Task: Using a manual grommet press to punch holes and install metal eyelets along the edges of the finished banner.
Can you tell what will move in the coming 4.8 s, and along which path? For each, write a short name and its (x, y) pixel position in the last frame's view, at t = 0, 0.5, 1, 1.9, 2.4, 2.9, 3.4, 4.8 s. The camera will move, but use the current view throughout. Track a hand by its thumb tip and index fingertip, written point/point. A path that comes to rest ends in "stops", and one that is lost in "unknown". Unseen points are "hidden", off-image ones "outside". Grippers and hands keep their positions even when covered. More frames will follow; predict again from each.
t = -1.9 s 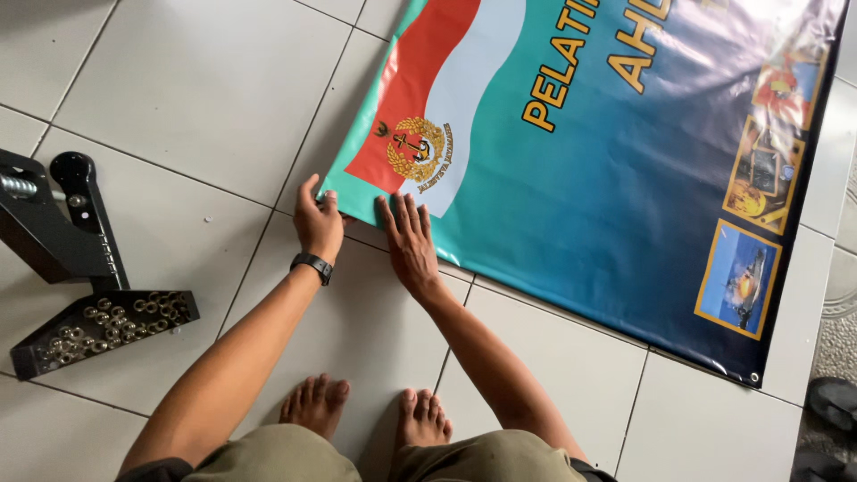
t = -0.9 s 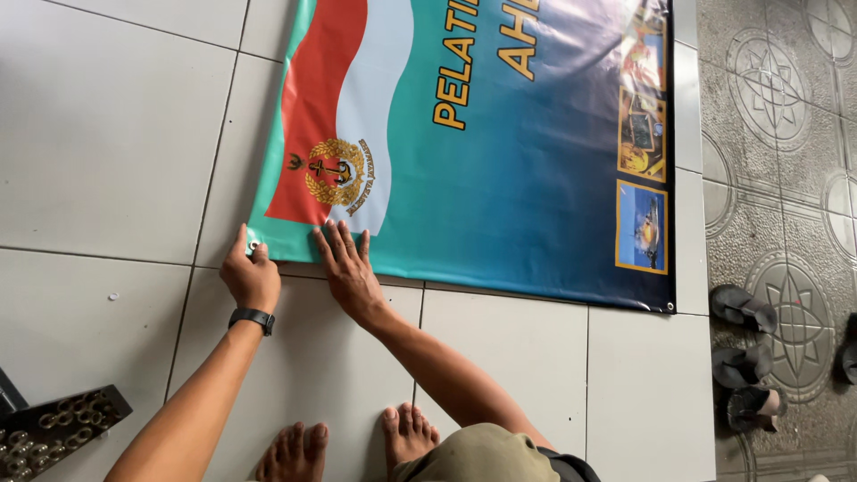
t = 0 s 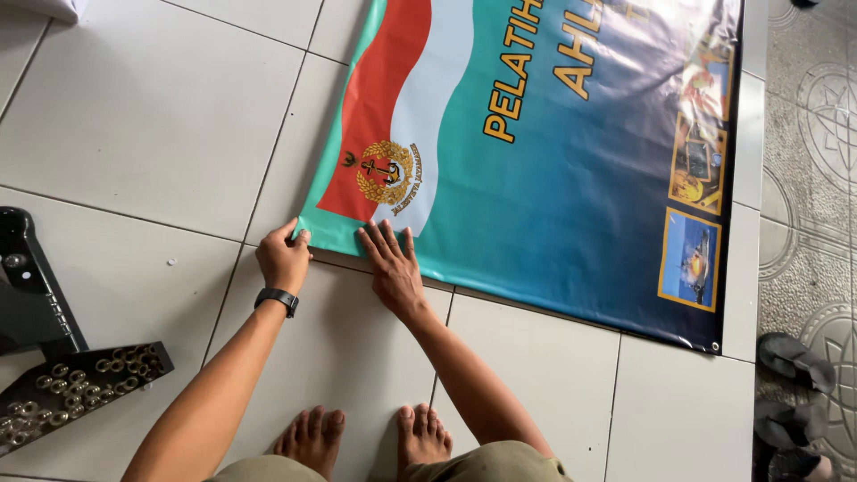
black grommet press with red handle: (40, 328) (40, 328) (40, 328) hidden hidden hidden hidden outside
teal and blue printed banner: (536, 154) (531, 177) (525, 194) (502, 198) (509, 198) (530, 207) (532, 200) (570, 148)
left hand: (309, 235)/(298, 218) (311, 231)/(306, 219) (322, 228)/(313, 218) (332, 262)/(333, 237) (428, 287)/(435, 290) (485, 287)/(500, 287) (502, 293)/(503, 290) outside
right hand: (384, 270)/(360, 234) (377, 266)/(373, 247) (393, 267)/(381, 248) (390, 280)/(374, 259) (506, 296)/(505, 281) (517, 296)/(510, 278) (512, 294)/(515, 283) (231, 292)/(215, 281)

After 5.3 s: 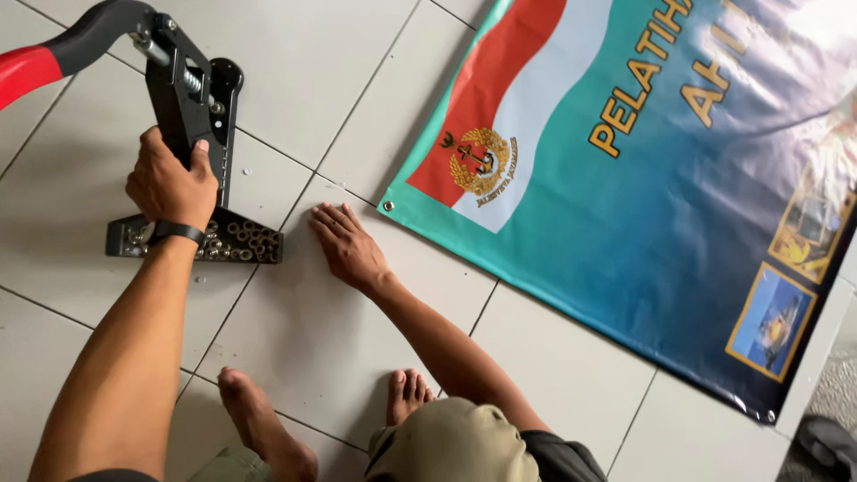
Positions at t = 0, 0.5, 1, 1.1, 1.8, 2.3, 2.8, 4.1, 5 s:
black grommet press with red handle: (185, 127) (328, 43) (379, 9) (387, 4) outside outside outside outside outside
left hand: (200, 144)/(161, 133) (345, 68)/(320, 37) (378, 29)/(371, 6) (386, 20)/(378, 3) outside outside outside outside outside
right hand: (321, 238)/(308, 223) (404, 242)/(396, 212) (398, 224)/(389, 212) (401, 226)/(393, 216) (406, 234)/(397, 208) (495, 132)/(496, 152) outside outside outside

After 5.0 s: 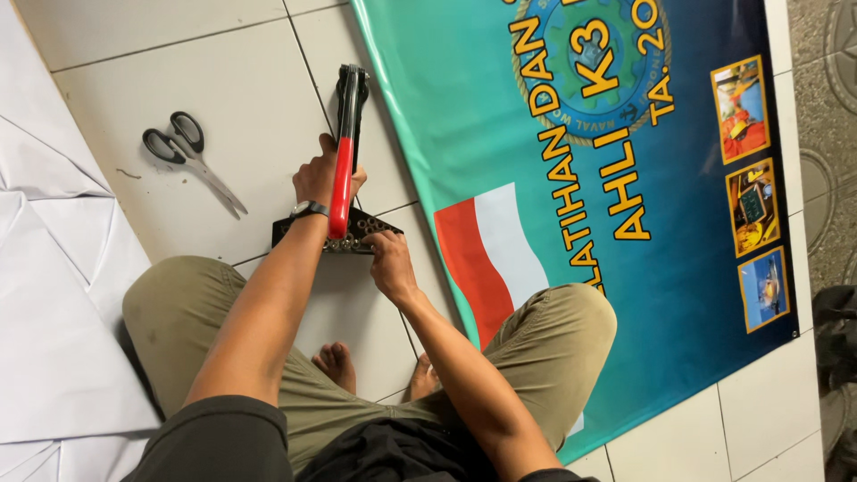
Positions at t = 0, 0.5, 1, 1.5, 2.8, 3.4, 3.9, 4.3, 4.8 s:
black grommet press with red handle: (341, 158) (341, 156) (342, 157) (338, 160) (349, 155) (342, 158) (315, 156) (295, 135) (288, 123)
teal and blue printed banner: (596, 181) (596, 181) (596, 181) (596, 181) (583, 157) (586, 111) (587, 101) (588, 117) (577, 119)
left hand: (353, 180)/(333, 157) (353, 177)/(331, 153) (353, 177)/(330, 149) (357, 179)/(328, 153) (349, 172)/(334, 143) (346, 162)/(331, 137) (340, 157)/(311, 139) (325, 159)/(302, 130) (314, 147)/(297, 134)
right hand: (376, 252)/(361, 245) (370, 249)/(362, 235) (372, 245)/(376, 218) (383, 178)/(387, 146) (383, 100)/(378, 85) (383, 130)/(403, 105) (390, 133)/(395, 119) (394, 127)/(395, 125) (399, 123)/(399, 122)

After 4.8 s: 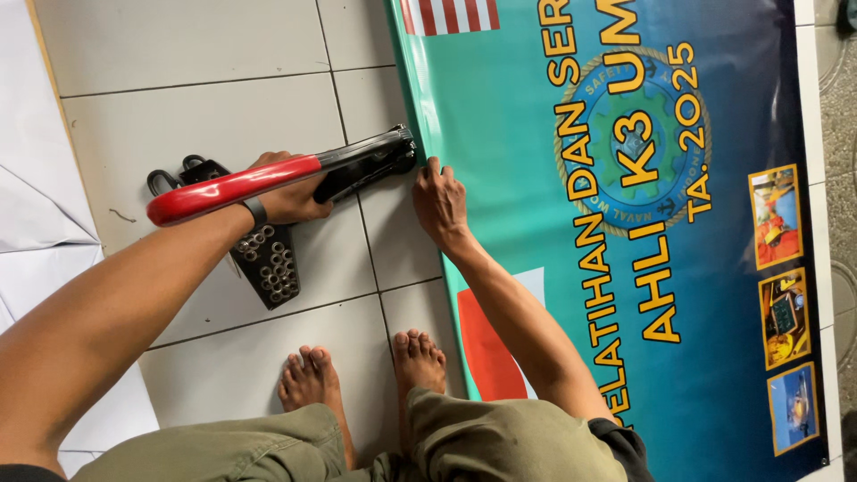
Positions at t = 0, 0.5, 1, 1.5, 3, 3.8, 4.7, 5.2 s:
black grommet press with red handle: (311, 181) (330, 164) (369, 135) (380, 133) (389, 131) (389, 129) (390, 125) (399, 139)
left hand: (335, 210)/(318, 193) (343, 198)/(337, 182) (375, 177)/(376, 158) (384, 178)/(385, 160) (386, 176)/(395, 144) (385, 167)/(398, 138) (417, 127)/(421, 103) (381, 127)/(381, 145)
right hand: (427, 190)/(428, 188) (432, 190)/(433, 194) (429, 185)/(433, 193) (433, 179)/(427, 175) (441, 175)/(434, 158) (441, 178)/(433, 158) (445, 190)/(436, 160) (445, 186)/(435, 158)

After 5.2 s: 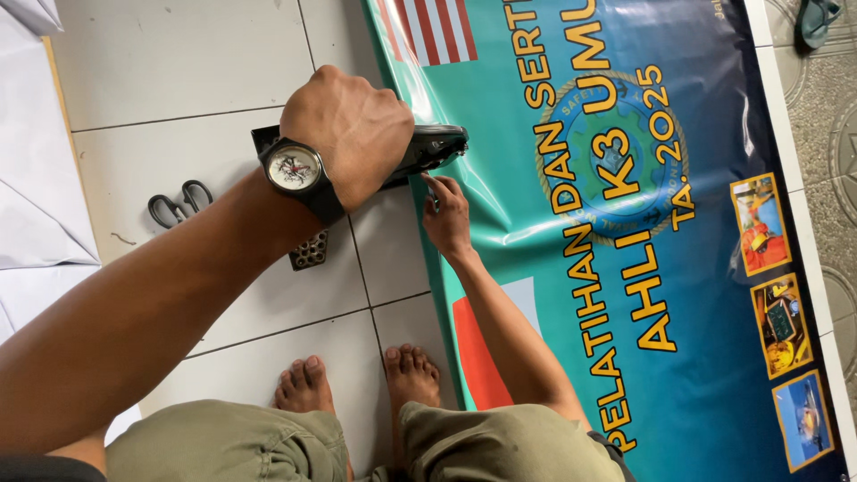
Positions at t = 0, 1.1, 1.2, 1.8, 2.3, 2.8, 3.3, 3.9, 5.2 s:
black grommet press with red handle: (382, 154) (359, 166) (360, 168) (358, 170) (359, 158) (351, 156) (354, 162) (358, 167) (353, 175)
teal and blue printed banner: (609, 228) (613, 227) (613, 228) (604, 208) stops
left hand: (364, 143)/(365, 160) (351, 178)/(326, 177) (351, 179)/(328, 180) (341, 192)/(328, 199) (332, 194)/(311, 196) (332, 201)/(314, 200) (327, 204)/(307, 209) (329, 207)/(311, 213) (330, 201)/(326, 191)
right hand: (434, 204)/(424, 178) (429, 202)/(422, 177) (428, 202)/(421, 177) (365, 207)/(350, 196) (333, 194)/(309, 158) (327, 193)/(314, 159) (322, 194)/(310, 163) (319, 188)/(310, 163) (302, 222)/(302, 200)

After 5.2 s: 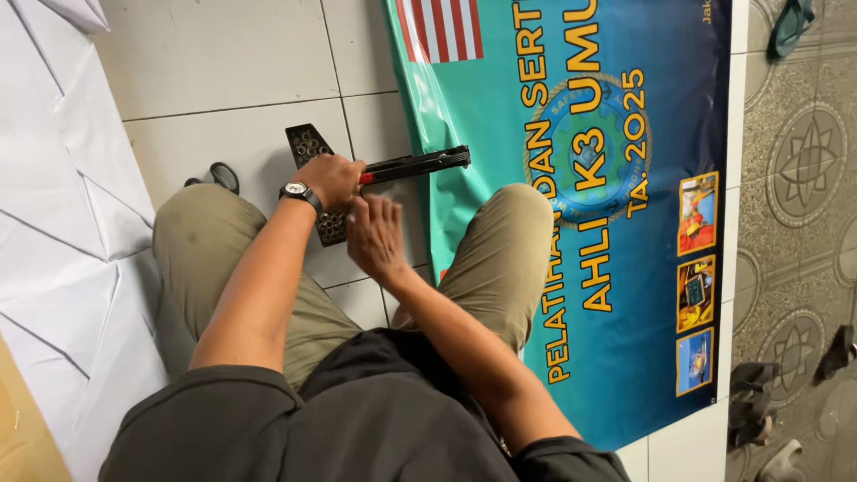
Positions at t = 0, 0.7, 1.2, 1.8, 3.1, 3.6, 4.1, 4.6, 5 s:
black grommet press with red handle: (382, 171) (376, 175) (376, 177) (388, 172) (372, 189) (370, 181) (354, 186) (333, 198) (330, 201)
left hand: (363, 193)/(358, 182) (359, 192)/(347, 194) (354, 196)/(345, 194) (398, 187)/(381, 173) (376, 203)/(358, 190) (366, 189)/(356, 182) (341, 191)/(330, 188) (310, 200)/(297, 211) (305, 191)/(298, 208)
right hand: (349, 219)/(351, 203) (323, 226)/(318, 224) (324, 230)/(318, 232) (422, 194)/(424, 188) (406, 173)/(406, 162) (408, 186)/(428, 177) (420, 186)/(423, 172) (422, 181)/(421, 172) (429, 179)/(428, 165)

